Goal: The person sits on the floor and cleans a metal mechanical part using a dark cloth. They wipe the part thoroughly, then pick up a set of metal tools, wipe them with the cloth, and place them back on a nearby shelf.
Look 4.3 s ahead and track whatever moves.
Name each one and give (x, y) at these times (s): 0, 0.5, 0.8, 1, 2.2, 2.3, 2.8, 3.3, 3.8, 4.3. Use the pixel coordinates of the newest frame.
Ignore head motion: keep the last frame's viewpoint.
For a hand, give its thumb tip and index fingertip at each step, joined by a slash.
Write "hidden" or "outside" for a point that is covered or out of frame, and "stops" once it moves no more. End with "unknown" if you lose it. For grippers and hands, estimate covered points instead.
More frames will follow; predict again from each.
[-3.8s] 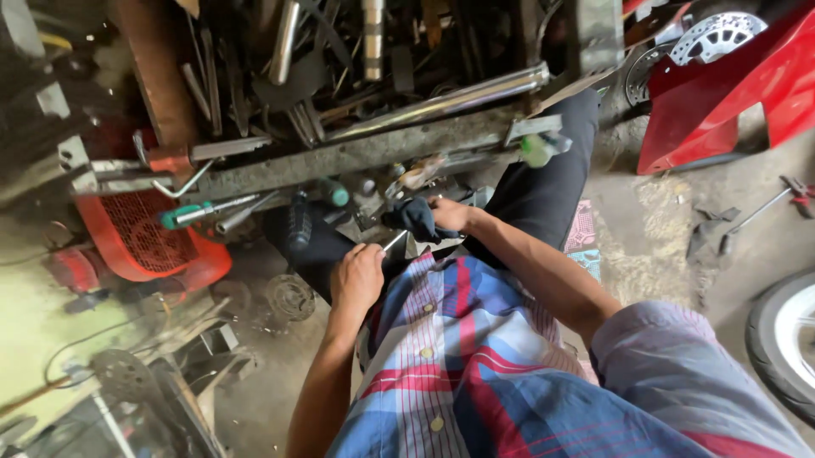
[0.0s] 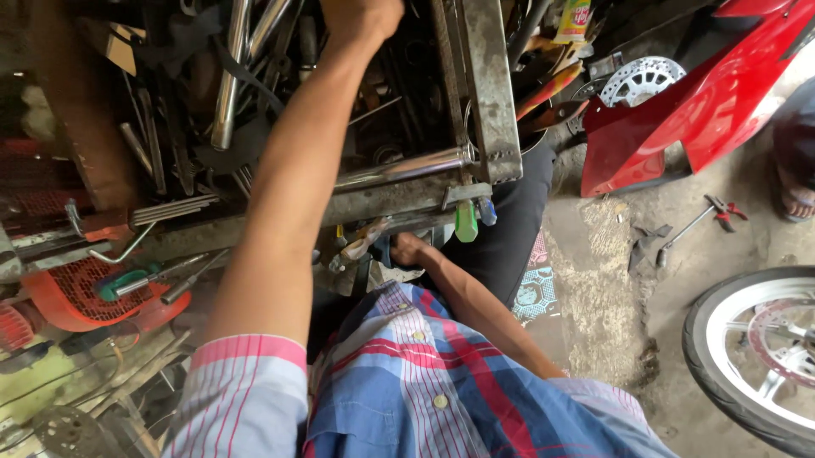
dark cloth: (382, 249) (385, 246) (386, 238) (387, 240) (384, 253) (389, 245) (410, 256) (406, 243) (396, 280) (403, 269)
thin metal hex key: hidden hidden hidden hidden hidden hidden (380, 282) (372, 286) (363, 289) (341, 272)
right hand: (393, 252)/(395, 251) (394, 249)/(384, 246) (390, 245)/(379, 246) (397, 245)/(390, 247) (386, 257)/(380, 253) (393, 250)/(390, 249) (413, 245)/(407, 241) (408, 254)/(404, 251) (396, 274)/(394, 280) (404, 249)/(393, 251)

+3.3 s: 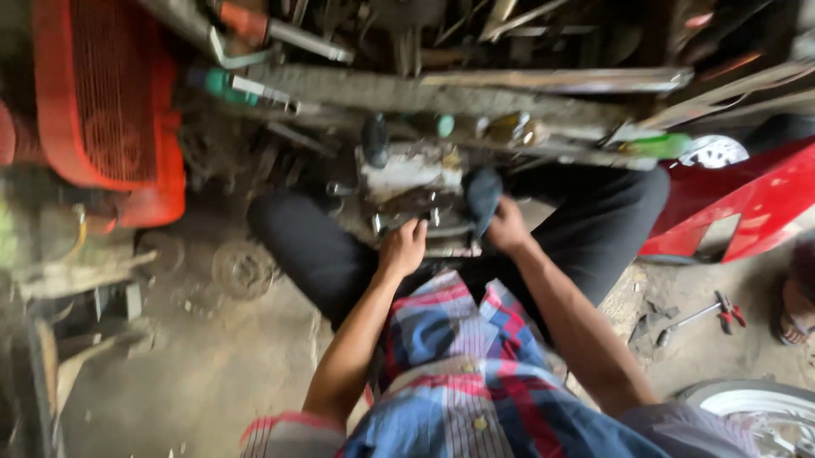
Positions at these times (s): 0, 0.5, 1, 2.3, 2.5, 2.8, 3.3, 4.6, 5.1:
dark cloth: (481, 198) (460, 229) (473, 220) (440, 221) (448, 216) (481, 215) (515, 202) (478, 194) (465, 205)
thin metal hex key: (434, 225) (429, 223) (417, 196) (437, 227) (440, 232) (444, 208) (480, 195) (475, 212) (468, 214)
left hand: (425, 223)/(420, 232) (439, 226)/(428, 238) (408, 207)/(409, 226) (443, 240)/(425, 245) (442, 235)/(428, 242) (425, 216)/(419, 227) (458, 208)/(453, 221) (472, 221)/(472, 219) (452, 207)/(446, 199)
right hand: (479, 209)/(474, 206) (465, 222)/(457, 228) (483, 200)/(470, 198) (442, 219)/(445, 215) (448, 210)/(454, 210) (476, 183)/(457, 196) (508, 176)/(486, 187) (483, 184)/(474, 191) (472, 204)/(471, 207)

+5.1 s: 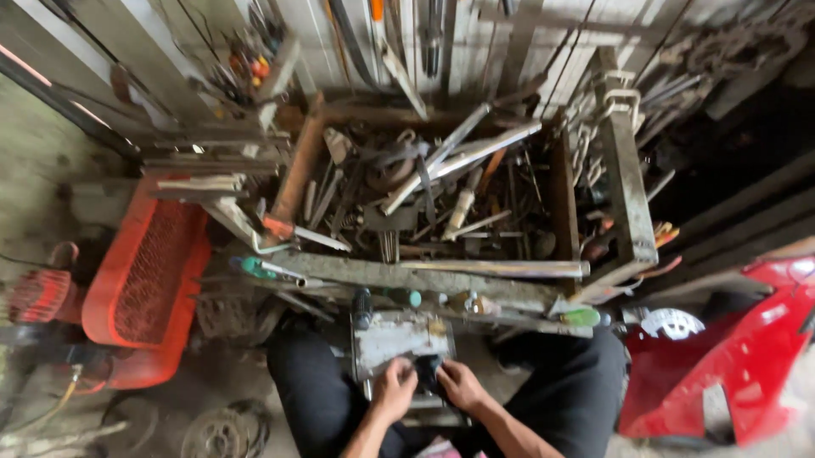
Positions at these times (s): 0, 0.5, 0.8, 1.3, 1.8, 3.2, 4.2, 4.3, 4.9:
dark cloth: (428, 374) (433, 402) (429, 393) (438, 384) (425, 371) (425, 357) (447, 355) (452, 349) (458, 349)
thin metal hex key: (431, 381) (424, 383) (422, 379) (413, 365) (401, 352) (418, 358) (460, 370) (457, 377) (476, 391)
left hand: (416, 375)/(411, 368) (427, 386)/(422, 384) (419, 378)/(416, 382) (395, 352)/(395, 362) (409, 356)/(415, 360) (429, 370)/(420, 375) (451, 378)/(451, 377) (452, 381)/(454, 380) (460, 392)/(462, 393)
right hand: (434, 372)/(434, 376) (425, 401)/(423, 395) (426, 399)/(427, 393) (436, 384)/(438, 381) (427, 375)/(430, 374) (429, 358)/(424, 361) (453, 366)/(449, 361) (464, 355)/(457, 349) (464, 337)/(445, 333)

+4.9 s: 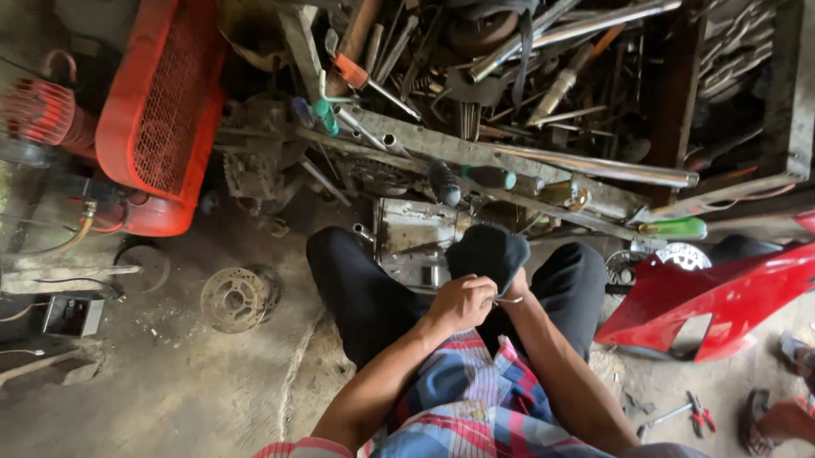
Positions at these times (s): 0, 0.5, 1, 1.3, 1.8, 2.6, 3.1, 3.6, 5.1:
dark cloth: (488, 256) (467, 254) (469, 265) (450, 278) (464, 279) (447, 278) (464, 269) (481, 256) (431, 262)
thin metal hex key: (506, 300) (504, 283) (456, 261) (452, 262) (447, 263) (442, 253) (438, 247) (460, 256) (436, 272)
small metal mechanical part: hidden hidden hidden hidden (430, 273) (431, 263) (431, 257) hidden hidden
left hand: (490, 297)/(491, 298) (493, 286)/(492, 283) (455, 278)/(445, 273) (433, 282)/(424, 271) (431, 257)/(421, 271) (437, 259)/(442, 256) (421, 268)/(425, 235) (444, 267)/(442, 269) (423, 295)/(434, 289)
right hand: (499, 246)/(479, 237) (508, 257)/(493, 247) (444, 269)/(439, 250) (448, 284)/(444, 277) (466, 260)/(455, 259) (436, 286)/(435, 278) (452, 273)/(450, 261) (477, 246)/(476, 238) (416, 239)/(409, 231)

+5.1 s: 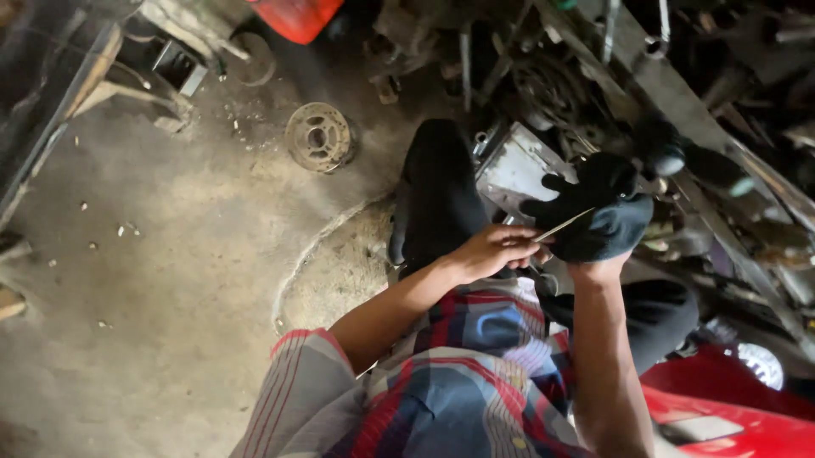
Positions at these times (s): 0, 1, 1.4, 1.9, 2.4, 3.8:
dark cloth: (596, 216) (564, 205) (562, 206) (506, 197) (495, 185) (564, 211)
thin metal hex key: (562, 226) (519, 213) (516, 214) (482, 205) (473, 208) (536, 236)
left hand: (534, 239)/(546, 241) (500, 227)/(501, 230) (497, 229)/(497, 234) (468, 228)/(474, 234) (459, 239)/(464, 245) (534, 259)/(526, 258)
right hand: (600, 182)/(598, 170) (543, 210)/(556, 201) (536, 208)/(551, 203) (494, 204)/(504, 193) (492, 193)/(499, 177) (531, 213)/(544, 200)

